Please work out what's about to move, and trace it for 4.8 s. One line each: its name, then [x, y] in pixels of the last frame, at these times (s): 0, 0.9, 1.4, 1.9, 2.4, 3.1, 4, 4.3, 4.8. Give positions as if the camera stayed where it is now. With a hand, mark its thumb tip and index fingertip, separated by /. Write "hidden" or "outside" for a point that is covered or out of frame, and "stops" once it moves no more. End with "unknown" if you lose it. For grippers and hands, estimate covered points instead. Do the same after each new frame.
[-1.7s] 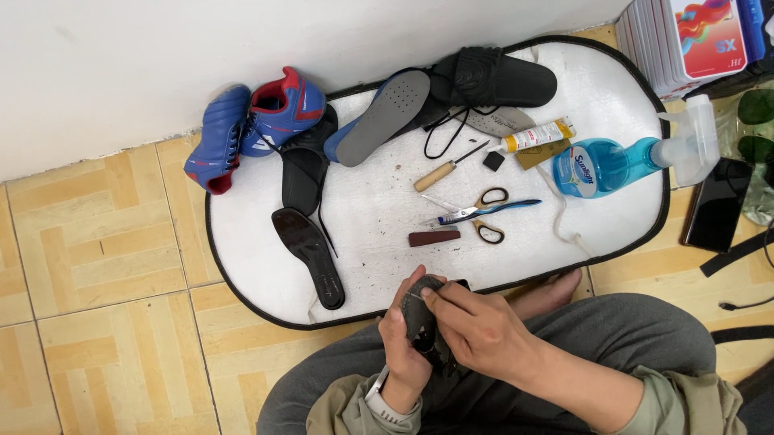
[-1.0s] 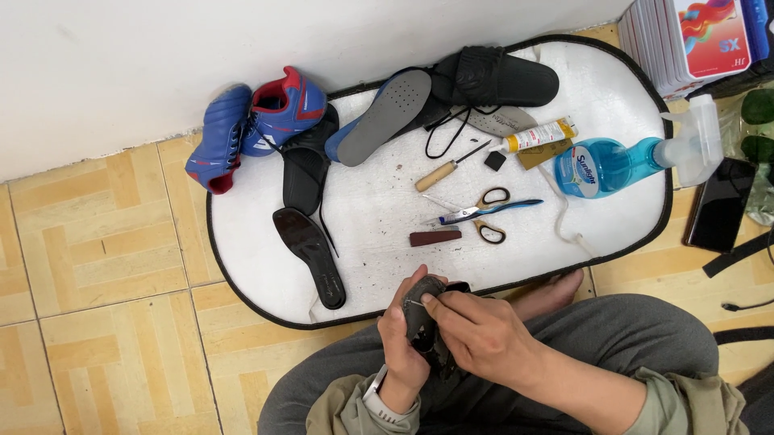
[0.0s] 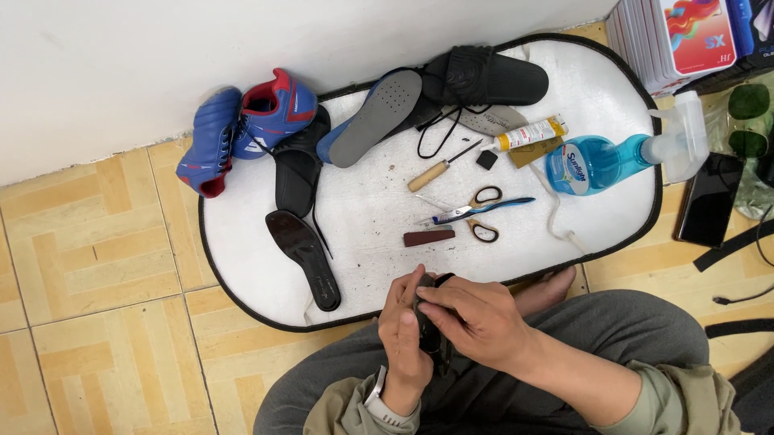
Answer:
worn black sandal with peeling strap: [432, 332] [438, 339] [443, 332] [440, 333] [441, 313] [438, 314] [418, 307] stops
wooden-handled awl: hidden [436, 315] [481, 241] [464, 273] [479, 260] [484, 262] [441, 297] stops
left hand: [409, 310]/[425, 267] [416, 314]/[435, 270] [379, 296]/[424, 262] [382, 297]/[419, 256] [419, 318]/[416, 281] [416, 302]/[421, 282] [401, 299]/[407, 282] [408, 299]/[414, 276] [404, 300]/[409, 274]
right hand: [424, 308]/[424, 296] [431, 307]/[437, 310] [463, 242]/[478, 259] [444, 299]/[449, 298] [448, 267]/[474, 278] [458, 271]/[443, 269] [454, 314]/[453, 309] stops

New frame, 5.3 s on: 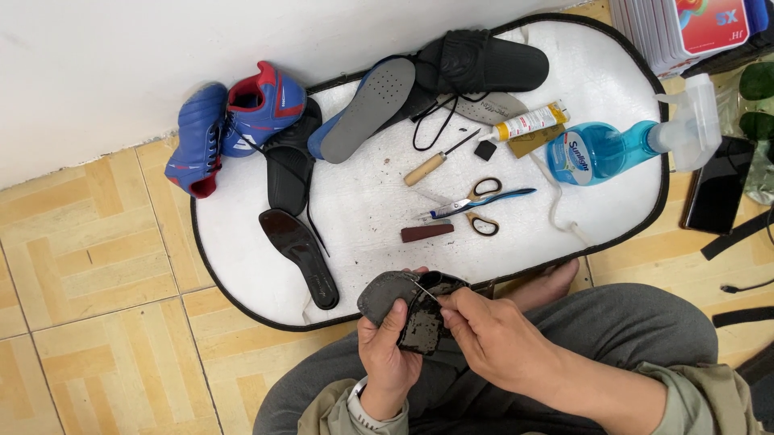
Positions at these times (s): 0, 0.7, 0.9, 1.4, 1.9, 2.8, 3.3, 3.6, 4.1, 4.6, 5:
right hand: [450, 318]/[446, 311] [445, 313]/[441, 302] [443, 312]/[438, 300] [439, 313]/[437, 300] [440, 314]/[434, 299] [439, 311]/[435, 301] [439, 314]/[433, 300] [439, 315]/[431, 300] [434, 314]/[428, 299] [437, 312]/[431, 298] [453, 309]/[450, 295]

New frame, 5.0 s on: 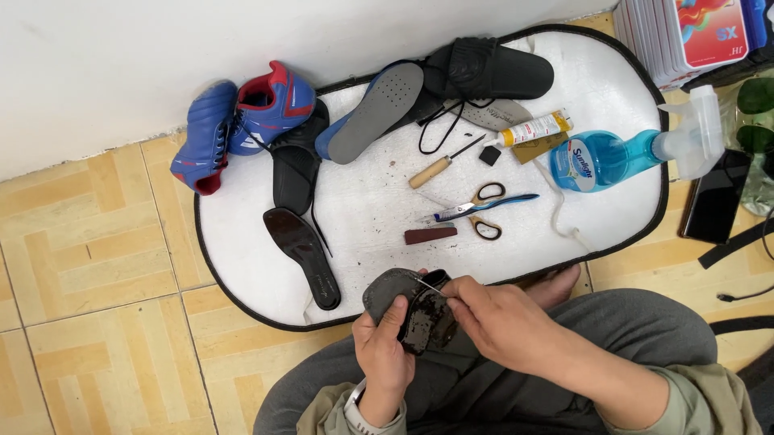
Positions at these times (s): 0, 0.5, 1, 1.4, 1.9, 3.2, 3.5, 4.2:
worn black sandal with peeling strap: [417, 312] [433, 329] [432, 324] [438, 329] [440, 331] [439, 324] [437, 322] [434, 314]
wooden-handled awl: [438, 291] [500, 265] [472, 286] [472, 296] [471, 296] [486, 281] [486, 286] [484, 299]
left hand: [402, 300]/[411, 282] [402, 304]/[417, 290] [411, 304]/[424, 293] [425, 306]/[435, 306] [432, 314]/[438, 325] [421, 312]/[433, 296] [420, 311]/[431, 299] [405, 316]/[419, 298]
right hand: [455, 308]/[452, 294] [488, 280]/[467, 270] [456, 290]/[450, 282] [450, 292]/[443, 280] [452, 294]/[454, 289] [452, 293]/[456, 292] [460, 292]/[451, 291] [477, 316]/[435, 277]

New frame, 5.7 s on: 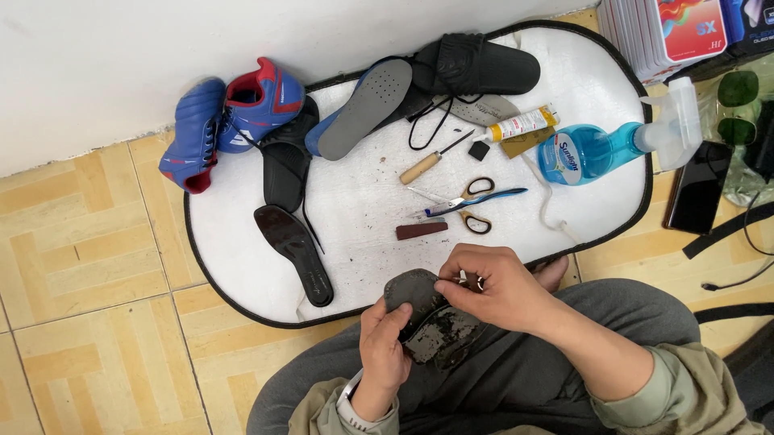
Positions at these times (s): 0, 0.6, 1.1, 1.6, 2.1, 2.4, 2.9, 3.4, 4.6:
worn black sandal with peeling strap: [435, 324] [405, 315] [398, 312] stops
wooden-handled awl: [474, 282] [444, 306] [424, 302] [421, 297] [421, 296] [429, 290] [422, 298] stops
left hand: [405, 312]/[421, 288] [381, 314]/[398, 278] [376, 318]/[390, 281] [384, 322]/[392, 282] stops
right hand: [444, 290]/[446, 288] [454, 325]/[442, 302] [434, 320]/[436, 316] [430, 316]/[424, 308] [429, 317]/[423, 308] [434, 307]/[429, 295] [432, 316]/[421, 306] [430, 313]/[422, 304] [431, 314]/[421, 311]

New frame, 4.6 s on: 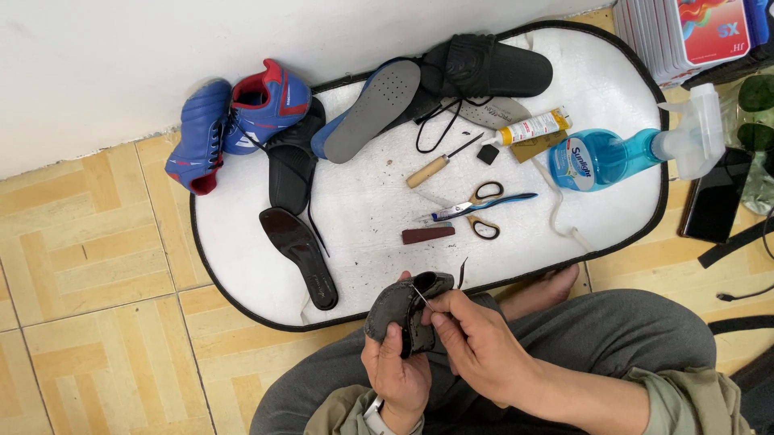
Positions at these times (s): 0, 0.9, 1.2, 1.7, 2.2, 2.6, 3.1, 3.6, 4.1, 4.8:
worn black sandal with peeling strap: [408, 315] [412, 314] [418, 315] [424, 311] [420, 314] [411, 311] stops
wooden-handled awl: [426, 302] [456, 311] [446, 298] [460, 264] [456, 279] [435, 295] [433, 299] [432, 293] [433, 294] [430, 300]
left hand: [392, 329]/[399, 289] [395, 324]/[401, 284] [409, 326]/[415, 282] [409, 314]/[420, 278] [393, 311]/[406, 279] stops
right hand: [436, 322]/[426, 318] [434, 318]/[439, 288] [428, 299]/[428, 283] [450, 289]/[449, 293] [464, 294]/[465, 285] [444, 308]/[445, 311] [442, 313]/[440, 316] [442, 306]/[440, 312] [442, 308]/[440, 311] [441, 313]/[437, 317]

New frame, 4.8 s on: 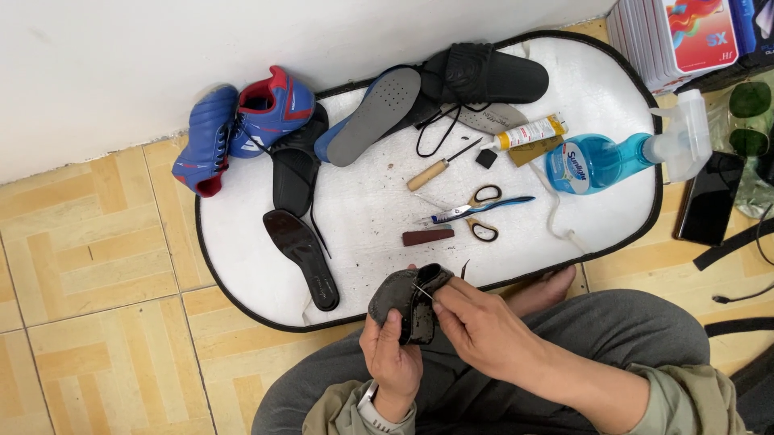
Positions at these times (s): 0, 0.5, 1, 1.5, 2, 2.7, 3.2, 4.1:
worn black sandal with peeling strap: [412, 307] [413, 308] [414, 307] [425, 309] [431, 311] [436, 308] [425, 306] [422, 300]
wooden-handled awl: [431, 297] [431, 295] [437, 285] [452, 283] [456, 286] [486, 259] [466, 290] [459, 287]
left hand: [395, 314]/[404, 279] [395, 316]/[406, 281] [397, 317]/[405, 281] [419, 320]/[419, 278] [430, 332]/[425, 289] [406, 306]/[416, 278] [417, 317]/[421, 279] [413, 308]/[417, 277]
right hand: [441, 310]/[437, 314] [442, 308]/[440, 312] [446, 298]/[445, 305] [435, 288]/[435, 273] [441, 296]/[436, 293] [462, 257]/[466, 271] [439, 287]/[437, 276] [440, 285]/[443, 288]

